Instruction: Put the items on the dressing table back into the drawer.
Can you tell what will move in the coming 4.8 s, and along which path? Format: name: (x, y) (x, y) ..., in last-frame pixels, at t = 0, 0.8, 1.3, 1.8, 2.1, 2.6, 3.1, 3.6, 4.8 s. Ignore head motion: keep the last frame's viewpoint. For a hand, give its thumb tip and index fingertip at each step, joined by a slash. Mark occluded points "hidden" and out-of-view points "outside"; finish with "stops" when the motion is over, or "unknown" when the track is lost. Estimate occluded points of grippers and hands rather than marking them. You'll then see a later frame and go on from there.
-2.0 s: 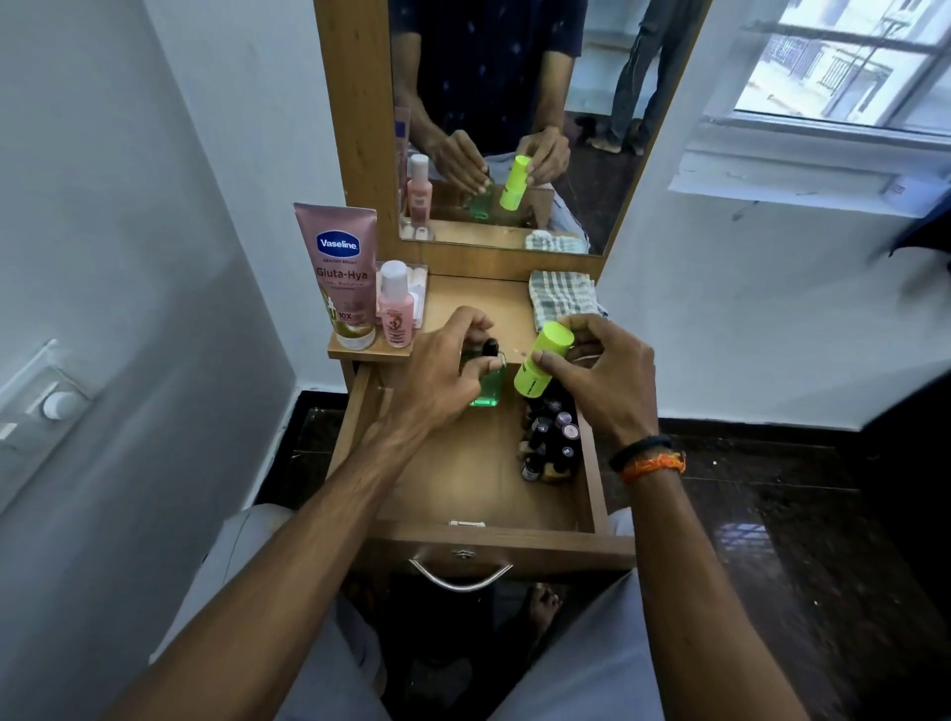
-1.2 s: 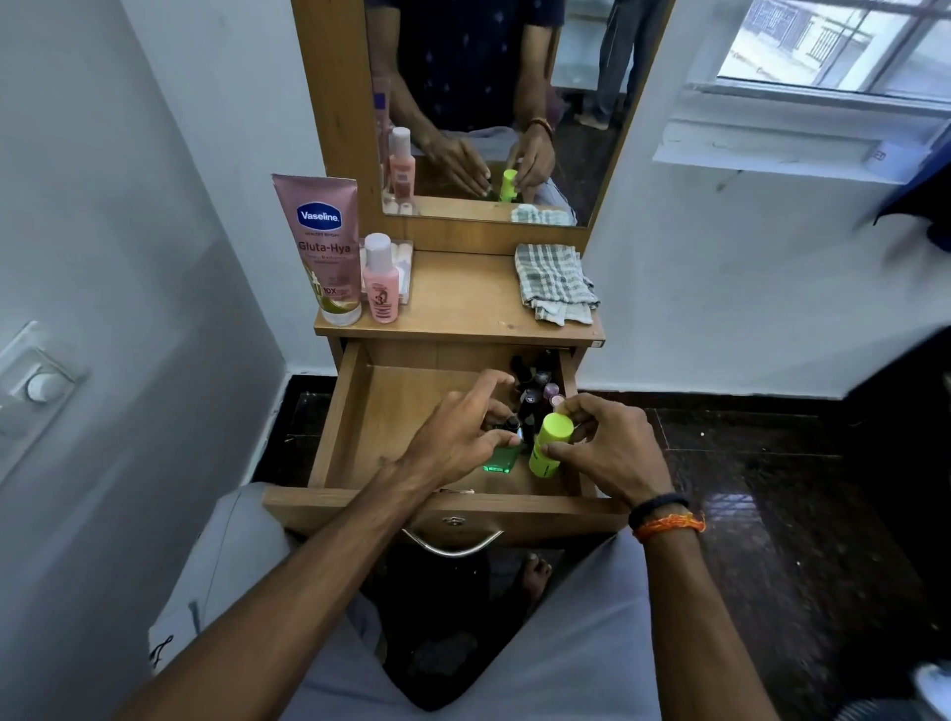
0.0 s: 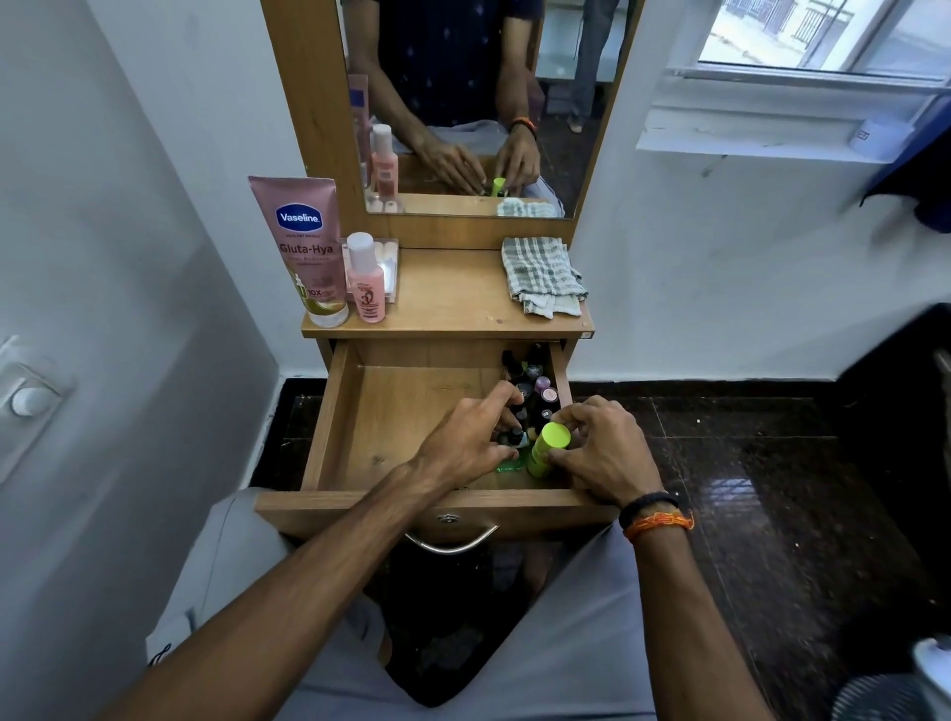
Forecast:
lime green bottle: (547, 449) (547, 452) (547, 453) (517, 452) stops
small pink bottle with white cap: (366, 278) (366, 278) (366, 278) (366, 278) (366, 278) (364, 276) (396, 300) (454, 395) (460, 403)
left hand: (520, 452)/(520, 397) (517, 455)/(525, 398) (515, 456)/(523, 395) (482, 440)/(479, 388) (412, 369)/(400, 348) (359, 333)/(351, 321) (372, 344)/(366, 335) (435, 407)/(442, 394) (440, 413)/(457, 404)
right hand: (545, 449)/(555, 416) (549, 450)/(555, 415) (546, 453)/(557, 415) (495, 406)/(513, 388) (431, 354)/(441, 338) (367, 292)/(385, 254) (402, 308)/(411, 300) (463, 396)/(463, 400) (469, 388)/(483, 384)

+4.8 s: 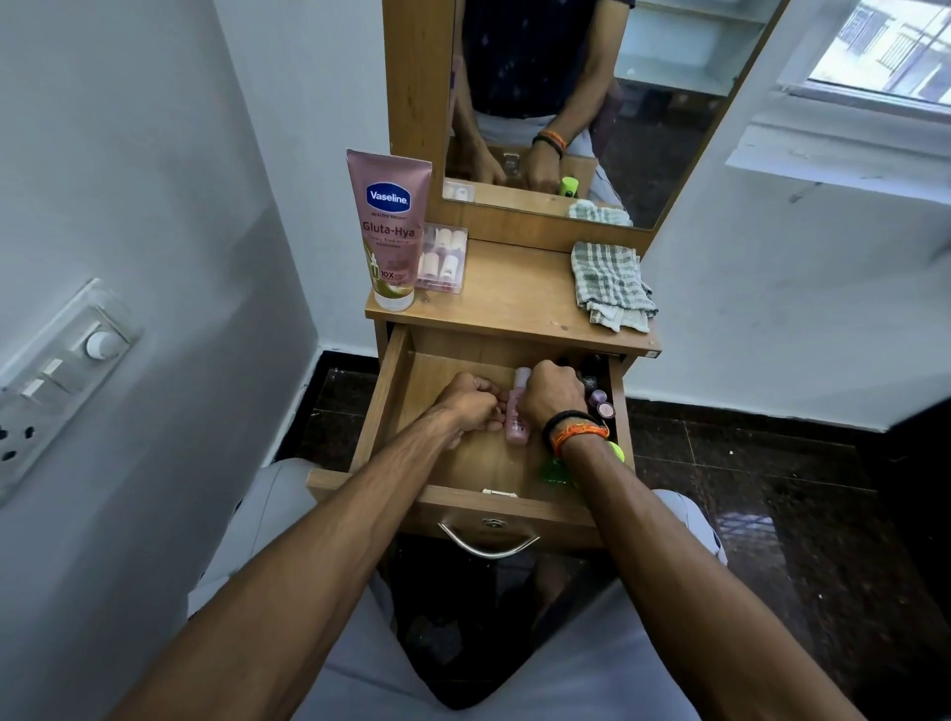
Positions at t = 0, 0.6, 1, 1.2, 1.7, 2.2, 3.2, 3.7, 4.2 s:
pink Vaseline lotion tube: (389, 229) (389, 229) (389, 229) (389, 229) (389, 229) (396, 229) (457, 385) (464, 453) (472, 467)
left hand: (490, 412)/(506, 405) (492, 414)/(514, 408) (500, 414)/(512, 406) (499, 398)/(502, 392) (392, 308)/(382, 306) (378, 243)/(373, 227) (410, 345)/(401, 328) (427, 410)/(438, 402) (435, 444)/(446, 423)
right hand: (523, 391)/(536, 389) (533, 405)/(531, 403) (586, 381)/(575, 371) (564, 376)/(559, 369) (473, 295)/(472, 288) (408, 249)/(417, 230) (476, 381)/(467, 376) (483, 433)/(479, 431) (487, 449)/(485, 440)

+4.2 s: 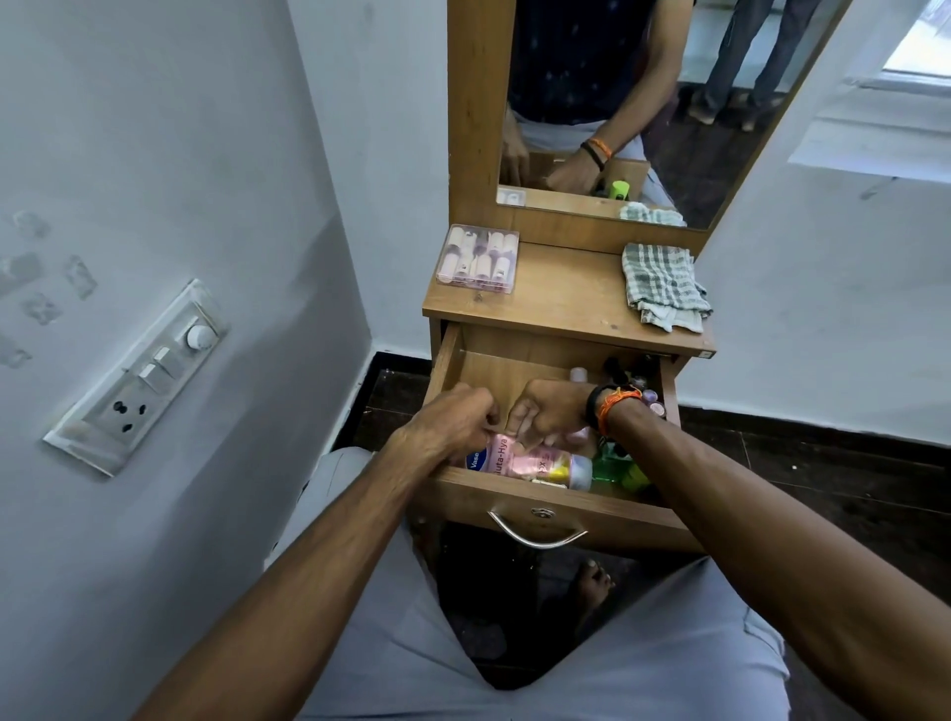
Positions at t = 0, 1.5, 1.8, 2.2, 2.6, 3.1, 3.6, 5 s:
clear box of artificial nails: (477, 257) (479, 249) (479, 251) (482, 266) (496, 315) (505, 385) (507, 369) (525, 362)
left hand: (486, 437)/(495, 418) (455, 251)/(441, 251) (455, 256)/(450, 263) (445, 283)/(441, 267) (454, 354)/(457, 319) (471, 417)/(479, 387) (492, 387)/(496, 387) (491, 396)/(497, 370)
right hand: (535, 445)/(533, 437) (510, 276)/(512, 261) (516, 275)/(517, 276) (512, 290)/(526, 283) (530, 351)/(542, 334) (539, 423)/(549, 412) (538, 398)/(546, 388) (587, 419)/(586, 406)

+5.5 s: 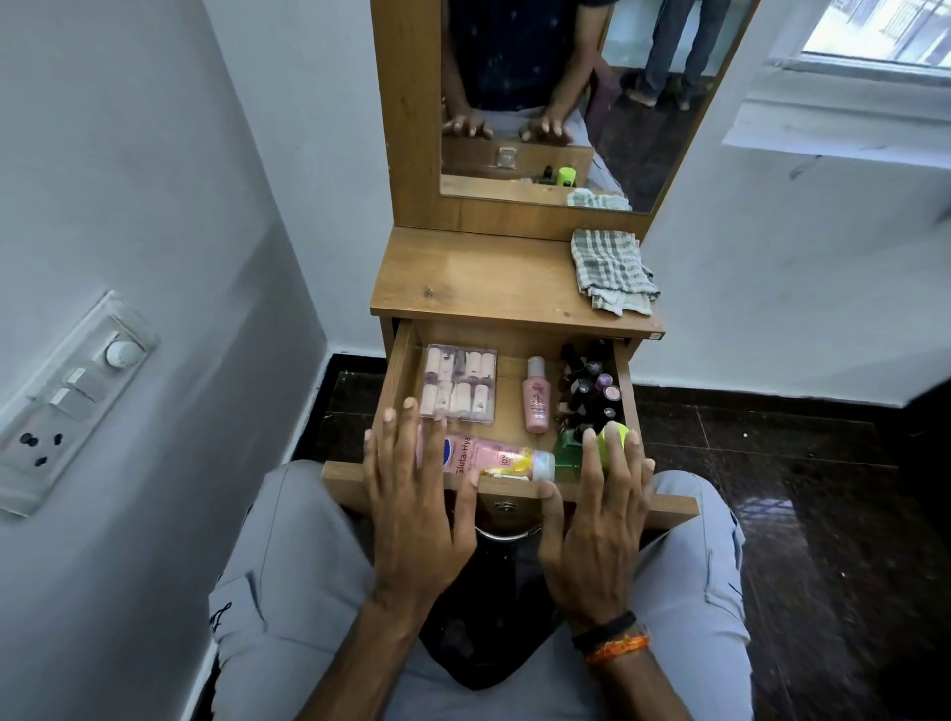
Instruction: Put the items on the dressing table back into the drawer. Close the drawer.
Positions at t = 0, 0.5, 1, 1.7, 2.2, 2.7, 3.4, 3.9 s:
wooden drawer with metal handle: (508, 434) (510, 424) (513, 392) (513, 369) (515, 369) (513, 358) (512, 344) (513, 344)
left hand: (470, 466)/(432, 414) (479, 461)/(445, 394) (471, 420)/(451, 353) (456, 368)/(422, 362) (417, 372)/(453, 384) (409, 347)/(458, 363) (402, 323)/(460, 339) (415, 311)/(455, 332)
right hand: (552, 478)/(591, 431) (538, 469)/(584, 412) (544, 415)/(577, 363) (560, 370)/(611, 358) (598, 376)/(563, 394) (598, 361)/(556, 376) (588, 349)/(552, 357) (590, 346)/(555, 350)

